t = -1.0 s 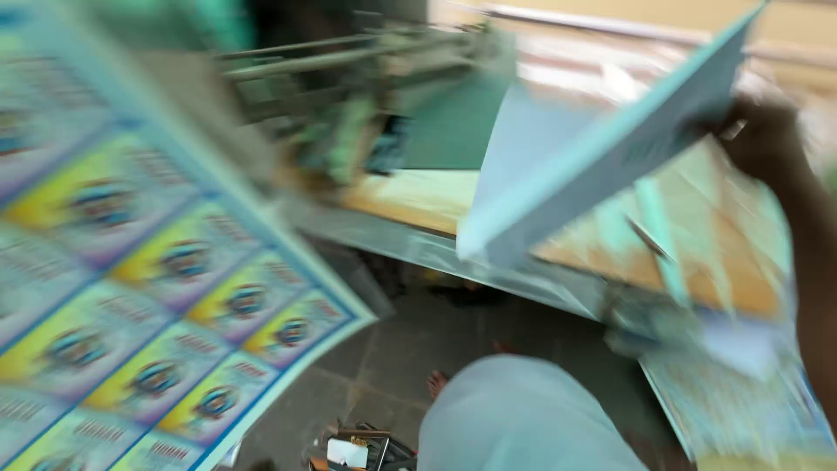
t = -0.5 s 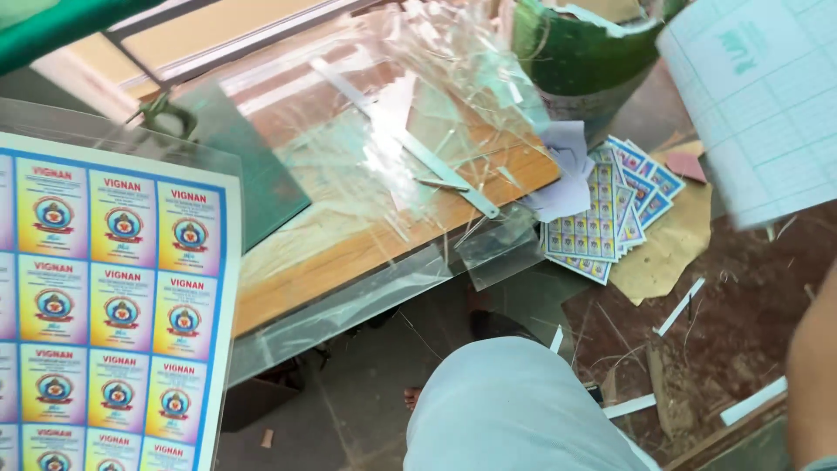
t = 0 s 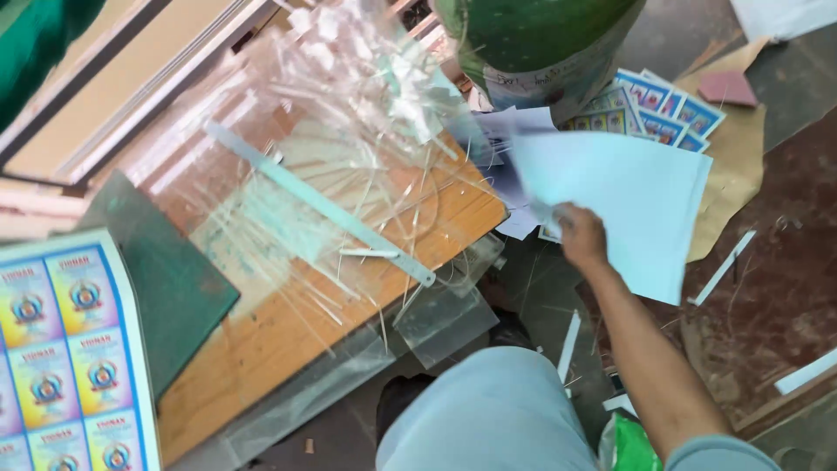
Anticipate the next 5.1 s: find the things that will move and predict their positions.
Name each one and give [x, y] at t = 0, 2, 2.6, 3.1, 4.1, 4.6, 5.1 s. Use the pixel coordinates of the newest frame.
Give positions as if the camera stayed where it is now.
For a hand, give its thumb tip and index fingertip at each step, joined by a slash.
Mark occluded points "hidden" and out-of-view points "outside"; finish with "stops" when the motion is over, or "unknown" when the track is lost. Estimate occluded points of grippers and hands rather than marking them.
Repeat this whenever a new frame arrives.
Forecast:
laminated sheet of colourful labels: hidden [242, 306] [242, 306] [242, 306] [242, 306] [283, 326] [225, 352]
white backing paper with green grid: [621, 203] [682, 179] [587, 280] [632, 199] [545, 150] [517, 130] [517, 130]
long steel ruler: [320, 203] [320, 203] [320, 203] [320, 203] [320, 203] [320, 203] [283, 197]
right hand: [565, 214]/[560, 205] outside outside/[737, 245] [714, 251]/[721, 240] [564, 181]/[580, 176] [532, 163]/[531, 160] [399, 245]/[413, 232]

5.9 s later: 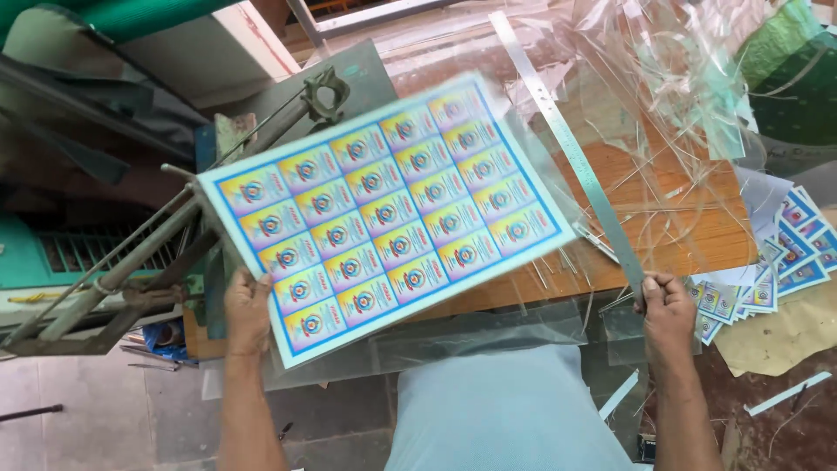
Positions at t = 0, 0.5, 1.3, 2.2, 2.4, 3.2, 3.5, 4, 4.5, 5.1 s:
laminated sheet of colourful labels: [390, 216] [423, 242] [451, 213] stops
long steel ruler: [572, 154] [521, 168] [523, 182] [517, 176] [517, 176] [517, 178] [515, 179] [512, 178] stops
left hand: [271, 275]/[271, 270] [332, 275]/[296, 253] [524, 213]/[507, 150] [524, 219]/[507, 147] [524, 219]/[510, 147] [520, 219]/[522, 158] [520, 219]/[515, 155] [521, 219]/[514, 153] [520, 218]/[518, 156] [522, 217]/[505, 151]
right hand: [648, 280]/[642, 276] [574, 287]/[570, 283] [554, 295]/[566, 277] [548, 302]/[559, 276] [545, 306]/[554, 275] stops

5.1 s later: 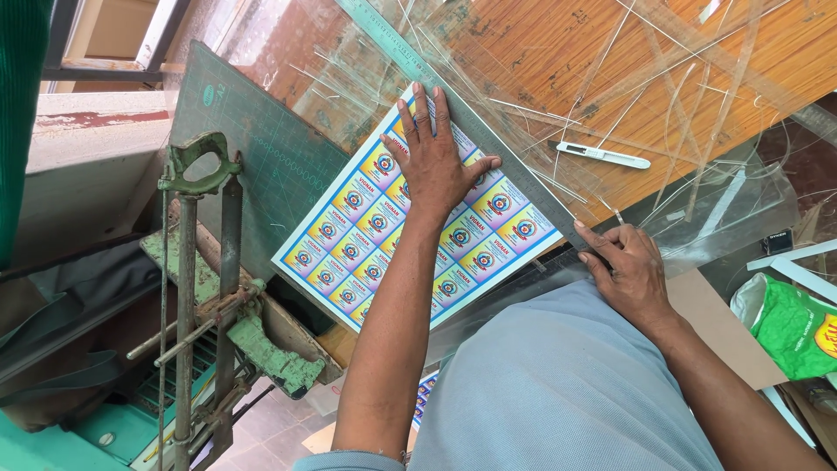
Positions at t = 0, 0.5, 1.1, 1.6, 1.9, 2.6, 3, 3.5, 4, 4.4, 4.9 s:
long steel ruler: [464, 119] [456, 114] [476, 119] [476, 119] [476, 119] [476, 119] [476, 119] [476, 119] [476, 119] [476, 119] [483, 118]
small white utility knife: [603, 154] [603, 154] [579, 155] [570, 165] [573, 145] [432, 87] hidden hidden hidden hidden [616, 245]
left hand: [504, 167]/[437, 91] [505, 170]/[447, 101] [509, 174]/[428, 95] [506, 176]/[425, 96] [506, 178]/[428, 97] [504, 159]/[427, 95] [501, 158]/[428, 91] [491, 156]/[424, 86] [506, 161]/[425, 78] [504, 156]/[424, 74] [478, 139]/[403, 83]
right hand: [580, 260]/[574, 228] [574, 254]/[564, 221] [585, 170]/[588, 144] [568, 156]/[590, 150] [566, 146]/[584, 141] [450, 99]/[432, 68] [447, 98]/[426, 67] [483, 142]/[463, 110] [550, 204]/[531, 170] [600, 252]/[582, 218] [618, 251]/[615, 225]

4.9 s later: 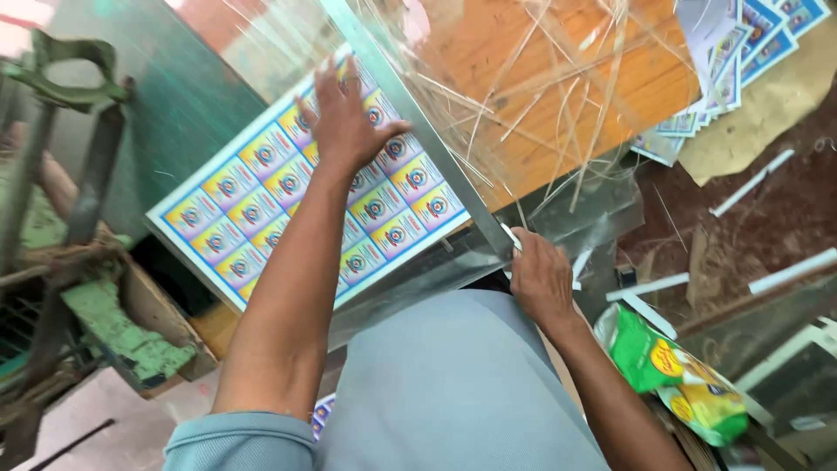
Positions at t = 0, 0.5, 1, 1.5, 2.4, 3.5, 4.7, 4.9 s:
laminated sheet of colourful labels: [314, 203] [337, 231] [225, 198] [311, 187] [266, 186] stops
long steel ruler: [412, 118] [391, 79] [453, 79] [372, 68] [333, 104] [326, 103] [316, 101] [328, 111]
small white utility knife: [515, 241] [505, 224] [571, 194] [498, 182] [473, 227] [472, 232] [462, 213] [428, 162]
left hand: [405, 129]/[342, 57] [325, 153]/[303, 140] [72, 178]/[67, 175] [195, 201]/[190, 204] [336, 115]/[254, 41] [340, 112]/[249, 35] [331, 120]/[236, 44] [334, 122]/[240, 46]
right hand: [516, 251]/[516, 225] [497, 235]/[515, 230] [544, 202]/[544, 193] [473, 192]/[470, 180] [454, 233]/[468, 211] [460, 236]/[464, 209] [446, 219]/[457, 192] [430, 161]/[423, 164]

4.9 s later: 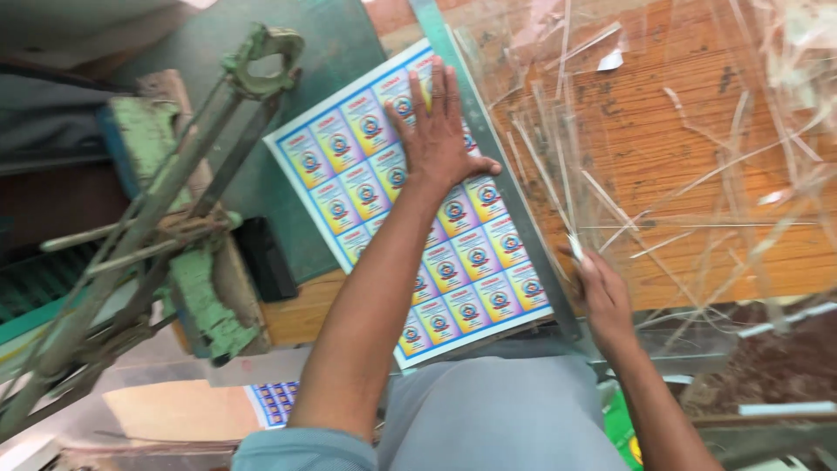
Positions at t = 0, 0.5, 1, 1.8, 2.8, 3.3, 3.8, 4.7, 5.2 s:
laminated sheet of colourful labels: [412, 216] [412, 216] [412, 216] [412, 216] [412, 216] [412, 216] [412, 216] [326, 345] outside
long steel ruler: [490, 157] [490, 157] [490, 157] [490, 157] [490, 157] [490, 157] [490, 157] [623, 176] outside
small white utility knife: [579, 254] [521, 138] [449, 48] hidden hidden hidden [596, 323] [667, 358] [790, 325]
left hand: [500, 174]/[445, 68] [499, 185]/[445, 78] [492, 181]/[442, 78] [482, 167]/[443, 71] [486, 162]/[437, 61] [485, 154]/[437, 46] [437, 182]/[372, 148] [216, 365]/[220, 354] outside
right hand: [587, 259]/[568, 249] [530, 142]/[517, 126] [454, 64]/[450, 28] [474, 114]/[469, 70] [566, 320]/[556, 288] [574, 341]/[570, 309] [594, 344]/[601, 317] [640, 349]/[630, 336] [773, 306]/[760, 297]

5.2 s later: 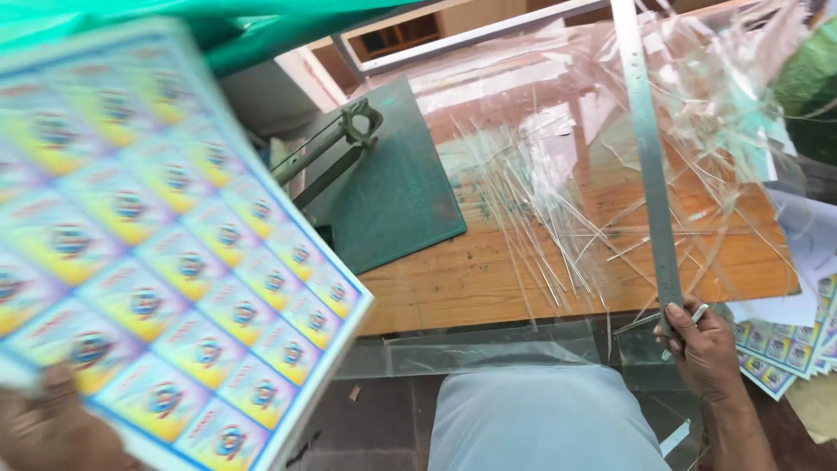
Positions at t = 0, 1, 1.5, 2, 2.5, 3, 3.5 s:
laminated sheet of colourful labels: [163, 268] [442, 272] [451, 276] [467, 265] [472, 269] [460, 281] [449, 273]
long steel ruler: [650, 157] [582, 196] [550, 207] [555, 212] [546, 204] [544, 195] [533, 204]
small white utility knife: [691, 323] [648, 336] [618, 339] [630, 339] [621, 322] [618, 325] [615, 327]
left hand: [69, 362]/[72, 349] [439, 349]/[440, 347] [450, 362]/[460, 369] [524, 271]/[508, 249] [522, 230]/[491, 190] [451, 209]/[446, 203] [454, 199]/[451, 193]
right hand: [673, 308]/[665, 307] [628, 327]/[620, 326] [595, 338]/[591, 326] [608, 336]/[620, 322] [601, 326]/[620, 317] [603, 322]/[610, 311] [597, 321]/[600, 311]

